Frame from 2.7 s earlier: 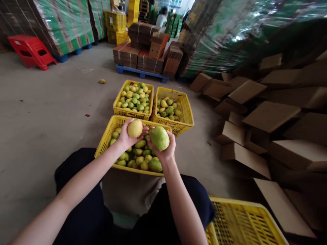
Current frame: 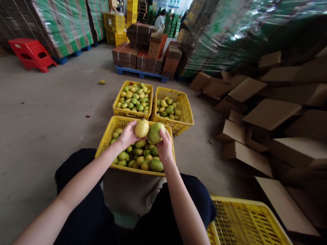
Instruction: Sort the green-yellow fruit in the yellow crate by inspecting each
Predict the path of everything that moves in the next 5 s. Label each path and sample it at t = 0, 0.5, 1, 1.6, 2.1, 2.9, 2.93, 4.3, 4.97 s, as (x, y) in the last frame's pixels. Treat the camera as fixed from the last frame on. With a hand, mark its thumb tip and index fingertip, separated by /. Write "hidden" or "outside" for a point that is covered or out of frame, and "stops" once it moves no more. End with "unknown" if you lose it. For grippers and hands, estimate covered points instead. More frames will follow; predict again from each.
round yellow fruit: (142, 129) (137, 134) (135, 137) (137, 130) (133, 131) (131, 128) (131, 128) (137, 146) (124, 95)
large green-yellow fruit: (156, 133) (151, 139) (149, 141) (151, 139) (156, 138) (153, 138) (154, 137) (170, 137) (179, 138)
left hand: (137, 120)/(145, 120) (134, 124)/(139, 125) (129, 130)/(131, 127) (136, 123)/(140, 123) (132, 122)/(137, 123) (131, 121)/(134, 118) (130, 121)/(134, 117) (135, 142)/(140, 141) (125, 93)/(119, 91)
right hand: (159, 128)/(157, 127) (157, 131)/(154, 134) (156, 134)/(153, 136) (157, 131)/(153, 130) (159, 132)/(158, 130) (159, 128)/(152, 125) (160, 128)/(152, 125) (178, 130)/(174, 125) (188, 132)/(183, 125)

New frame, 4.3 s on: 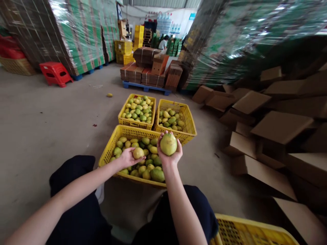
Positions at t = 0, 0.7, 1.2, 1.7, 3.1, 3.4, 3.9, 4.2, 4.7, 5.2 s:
round yellow fruit: (138, 153) (129, 106) hidden hidden hidden hidden hidden hidden hidden hidden
large green-yellow fruit: (168, 144) (177, 146) (168, 146) (164, 148) hidden hidden hidden hidden hidden hidden
long pale green fruit: (158, 176) (158, 176) (158, 176) (158, 176) hidden (147, 137) (130, 131) (126, 132) (122, 129) (137, 130)
ridged green-yellow fruit: hidden hidden hidden hidden hidden (145, 174) (145, 174) (145, 174) (145, 136) (151, 135)
left hand: (136, 149)/(142, 148) (129, 104)/(125, 102) (117, 143)/(121, 146) (119, 157)/(121, 156) unknown
right hand: (175, 138)/(172, 133) (185, 140)/(181, 134) (173, 140)/(170, 137) (170, 140)/(167, 142) (174, 136)/(176, 136) (175, 136)/(176, 137) (139, 159)/(140, 158) (142, 180)/(142, 173) (141, 142)/(151, 135) (144, 141)/(158, 131)

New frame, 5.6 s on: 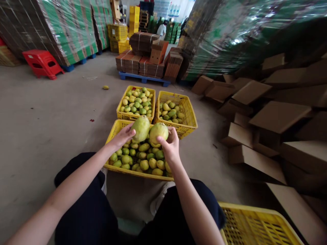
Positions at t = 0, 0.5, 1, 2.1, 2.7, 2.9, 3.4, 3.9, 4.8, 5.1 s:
long pale green fruit: (141, 129) (137, 133) (132, 131) (132, 128) (133, 131) (134, 128) (133, 128) (133, 136) (132, 132) (135, 131)
ridged green-yellow fruit: (159, 134) (153, 136) (151, 135) (153, 131) (148, 134) (148, 135) (154, 136) (154, 143) (155, 138) (156, 134)
left hand: (135, 131)/(141, 128) (135, 124)/(142, 127) (129, 123)/(138, 125) (130, 117)/(133, 120) (128, 120)/(132, 121) (129, 119)/(135, 119) (128, 117)/(139, 119) (135, 120)/(139, 128) (131, 122)/(136, 121) (134, 122)/(139, 119)
right hand: (155, 136)/(163, 131) (155, 129)/(152, 132) (153, 129)/(153, 123) (144, 134)/(152, 123) (142, 132)/(148, 127) (152, 125)/(150, 128) (160, 127)/(152, 126) (158, 131)/(151, 132) (161, 130)/(155, 126) (161, 128)/(157, 123)

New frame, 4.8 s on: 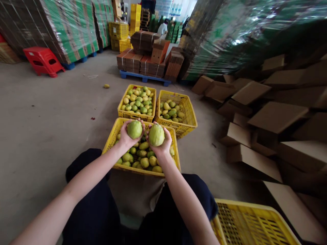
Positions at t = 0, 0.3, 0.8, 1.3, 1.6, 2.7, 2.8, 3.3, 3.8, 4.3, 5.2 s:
long pale green fruit: (134, 129) (137, 128) (139, 126) (140, 124) (141, 122) (144, 121) (144, 118) (140, 117) (140, 122) (142, 131) (138, 125)
ridged green-yellow fruit: (156, 135) (157, 132) (158, 131) (158, 128) (158, 128) (158, 124) (158, 124) (154, 123) (154, 130) (158, 133) (157, 131)
left hand: (133, 120)/(138, 119) (136, 120)/(141, 117) (135, 119)/(143, 120) (136, 120)/(143, 117) (135, 118)/(147, 120) (144, 130)/(141, 113) (141, 127)/(138, 113) (134, 118)/(134, 110) (147, 131)/(142, 117) (144, 124)/(144, 125) (136, 117)/(139, 115)

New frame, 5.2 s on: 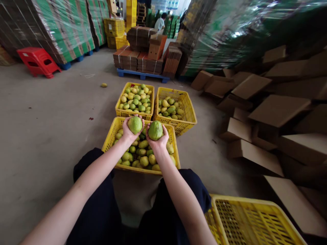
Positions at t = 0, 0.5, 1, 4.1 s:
long pale green fruit: (135, 125) (128, 141) hidden hidden
ridged green-yellow fruit: (155, 130) (171, 132) (174, 130) hidden
left hand: (132, 116)/(136, 114) (129, 133)/(128, 134) unknown
right hand: (161, 124)/(156, 123) (177, 127)/(173, 124) (181, 124)/(178, 121) (186, 133)/(188, 143)

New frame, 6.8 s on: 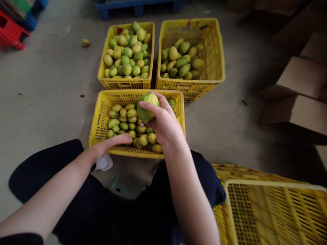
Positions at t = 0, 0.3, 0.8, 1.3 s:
bumpy green fruit: (148, 108) (148, 108) (165, 111) (166, 111)
oval yellow-green fruit: hidden hidden (128, 141) (133, 118)
left hand: (133, 135)/(130, 135) (133, 141)/(130, 138) (136, 144)/(131, 139) (126, 129)/(132, 111)
right hand: (139, 100)/(148, 92) (140, 99)/(150, 95) (157, 105)/(166, 97) (172, 94)/(160, 98)

